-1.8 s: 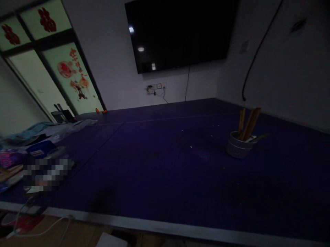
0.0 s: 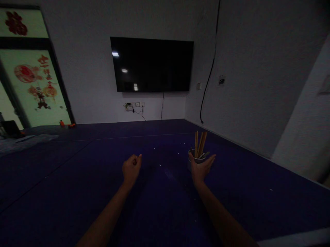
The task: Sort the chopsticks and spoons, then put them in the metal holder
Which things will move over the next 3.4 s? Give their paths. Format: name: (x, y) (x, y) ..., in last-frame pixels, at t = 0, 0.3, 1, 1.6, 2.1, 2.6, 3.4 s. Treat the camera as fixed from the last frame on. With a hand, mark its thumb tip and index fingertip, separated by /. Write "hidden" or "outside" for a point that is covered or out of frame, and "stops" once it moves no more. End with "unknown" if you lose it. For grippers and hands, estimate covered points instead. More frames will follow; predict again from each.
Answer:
round metal utensil holder: (196, 160) (198, 160) (161, 163) (130, 161) (121, 160) stops
bundle of wooden chopsticks: (200, 145) (203, 145) (161, 142) (126, 143) (115, 143) stops
bunch of spoons: (205, 155) (207, 156) (170, 153) (136, 151) (126, 149) stops
left hand: (141, 154)/(138, 164) (136, 164)/(134, 174) (154, 177)/(145, 158) (136, 166)/(124, 156) (128, 162)/(116, 156) unknown
right hand: (189, 153)/(216, 155) (187, 157)/(211, 156) (156, 163)/(163, 152) (147, 176)/(154, 157) (150, 172)/(150, 163) (149, 168)/(152, 176) (147, 170)/(150, 179)

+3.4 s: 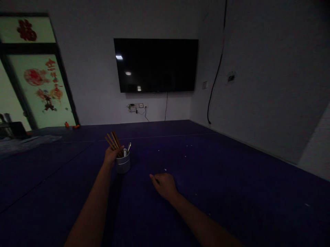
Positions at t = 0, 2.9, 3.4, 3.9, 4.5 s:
bundle of wooden chopsticks: (115, 145) hidden (103, 174) (89, 191) (89, 191)

